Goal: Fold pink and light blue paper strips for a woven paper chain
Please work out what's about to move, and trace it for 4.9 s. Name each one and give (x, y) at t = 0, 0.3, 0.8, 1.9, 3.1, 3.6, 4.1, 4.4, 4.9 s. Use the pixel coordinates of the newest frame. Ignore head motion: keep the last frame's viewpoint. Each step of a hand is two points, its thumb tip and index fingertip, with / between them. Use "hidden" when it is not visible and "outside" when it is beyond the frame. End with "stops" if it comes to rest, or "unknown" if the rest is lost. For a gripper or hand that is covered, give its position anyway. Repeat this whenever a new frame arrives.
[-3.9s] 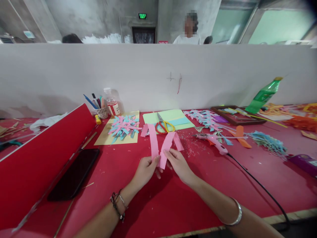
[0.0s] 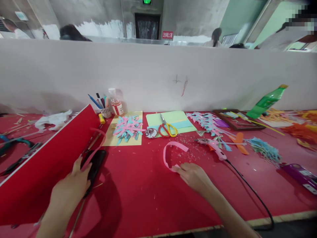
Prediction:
pink paper strip: (103, 139) (100, 149) stops
pink paper strip: (167, 145) (165, 164) (170, 154) (165, 178) (160, 177) stops
left hand: (93, 174)/(98, 163) (159, 186)/(165, 169) (166, 175)/(165, 178) (157, 185)/(157, 178) (148, 179)/(143, 182) (147, 179)/(143, 182) (142, 180)/(138, 182) (135, 180)/(137, 179) (154, 198)/(155, 181)
right hand: (182, 173)/(174, 169) (177, 175)/(171, 173) (172, 174)/(171, 157) (164, 181)/(163, 181) (159, 178)/(163, 178) (159, 176)/(162, 176) stops

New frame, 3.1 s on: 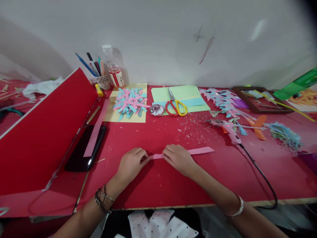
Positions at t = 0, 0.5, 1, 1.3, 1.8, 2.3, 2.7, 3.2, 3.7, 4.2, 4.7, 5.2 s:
pink paper strip: (163, 156) (162, 155) (162, 155) (162, 155) (164, 155) (171, 153) (172, 152) (171, 153) (172, 153) (172, 152) (171, 152) (165, 153)
left hand: (151, 157)/(145, 159) (150, 157)/(145, 159) (144, 158)/(141, 158) (137, 157)/(140, 156) (157, 174)/(158, 159) (171, 179)/(165, 156) (171, 179)/(164, 155) (170, 177)/(165, 155) (169, 177)/(164, 155) (168, 176)/(164, 155) (174, 175)/(167, 156) (194, 172)/(188, 150)
right hand: (163, 156)/(166, 157) (163, 154)/(166, 154) (162, 154)/(166, 154) (162, 154)/(166, 154) (162, 154)/(166, 154) (177, 152)/(179, 153) (177, 151)/(181, 152) (185, 150)/(188, 152) (198, 147)/(201, 149) (203, 146)/(204, 148) stops

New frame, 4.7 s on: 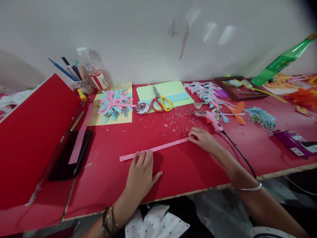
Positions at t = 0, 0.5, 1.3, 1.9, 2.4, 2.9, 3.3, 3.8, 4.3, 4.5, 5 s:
pink paper strip: (159, 148) (153, 149) (151, 147) (167, 142) (152, 138) (153, 141) (153, 145) (151, 143) (155, 145) (154, 144) (152, 142)
left hand: (162, 170)/(155, 152) (180, 164)/(174, 144) (171, 165)/(170, 144) (166, 150)/(168, 141) (153, 142)/(150, 140) (152, 143)/(150, 142) (153, 149)/(144, 152) (153, 145)/(147, 152) (152, 147)/(151, 148) (149, 146)/(148, 151) (152, 144)/(151, 140)
right hand: (187, 138)/(191, 140) (186, 137)/(191, 139) (183, 144)/(180, 137) (185, 144)/(182, 138) (168, 134)/(166, 137) (160, 141)/(158, 143) (166, 145)/(168, 151) (155, 145)/(152, 141) (161, 145)/(164, 148) (159, 146)/(161, 145) (159, 143)/(159, 142)

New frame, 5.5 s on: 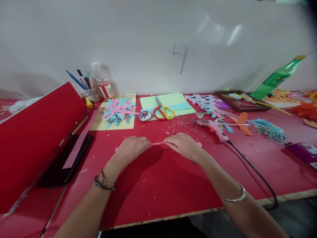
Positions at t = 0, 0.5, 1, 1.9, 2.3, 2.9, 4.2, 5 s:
pink paper strip: (157, 143) (160, 149) (162, 144) (160, 158) (165, 164) (165, 168) (163, 162) (161, 156)
left hand: (148, 146)/(148, 146) (144, 137)/(153, 133) (143, 131)/(143, 119) (152, 139)/(153, 140) (149, 135)/(152, 140) (146, 133)/(146, 141) (146, 133)/(144, 140) (152, 137)/(149, 145)
right hand: (165, 145)/(162, 145) (160, 147)/(159, 149) (157, 143)/(154, 150) (154, 148)/(149, 159) (153, 149)/(151, 161) (152, 150)/(149, 160) (154, 150)/(153, 160) (154, 148)/(153, 157)

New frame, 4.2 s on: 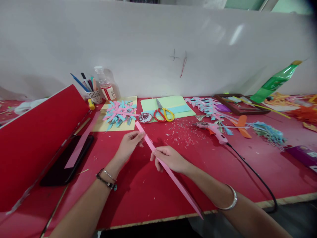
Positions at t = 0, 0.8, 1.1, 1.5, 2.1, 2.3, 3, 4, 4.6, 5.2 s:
pink paper strip: (163, 163) (161, 157) (162, 151) (158, 155) (167, 142) (167, 140) (179, 131) (172, 135) (175, 133) (170, 133)
left hand: (146, 134)/(145, 141) (152, 138)/(149, 146) (159, 141)/(163, 151) (162, 144)/(165, 153) (163, 147)/(165, 156) (161, 147)/(161, 156) (158, 146)/(158, 152) (162, 145)/(161, 160) (162, 144)/(164, 157) (164, 147)/(165, 156)
right hand: (154, 151)/(153, 161) (154, 149)/(153, 157) (161, 140)/(155, 141) (161, 139)/(155, 143) (175, 129)/(170, 132) (178, 128)/(172, 130) (190, 122)/(187, 123) (176, 129)/(170, 129) (164, 139)/(159, 141) (162, 142)/(158, 144)

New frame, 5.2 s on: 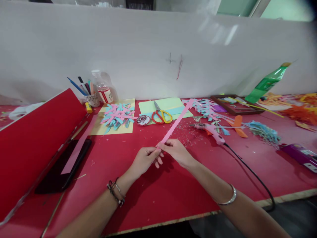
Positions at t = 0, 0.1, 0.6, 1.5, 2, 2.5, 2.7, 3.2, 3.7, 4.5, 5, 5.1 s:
pink paper strip: (168, 135) (168, 137) (177, 130) (146, 131) (153, 154) (152, 159) (157, 167) (157, 166) (159, 163) stops
left hand: (162, 149)/(164, 158) (162, 149)/(164, 158) (162, 153)/(165, 159) (145, 138)/(147, 140) (151, 153)/(147, 156) (143, 135)/(142, 134) (152, 141)/(152, 140) (153, 143)/(152, 137) (157, 146)/(154, 151) (152, 142)/(151, 147) (110, 144)/(112, 141) (89, 146)/(85, 138)
right hand: (160, 144)/(156, 146) (160, 144)/(157, 148) (162, 144)/(158, 146) (174, 136)/(170, 138) (155, 155)/(155, 157) (153, 157)/(150, 162) (151, 158)/(155, 167) (152, 155)/(154, 165) (154, 154)/(155, 160) (151, 157)/(154, 164) (154, 152)/(156, 158) (154, 152)/(155, 159)

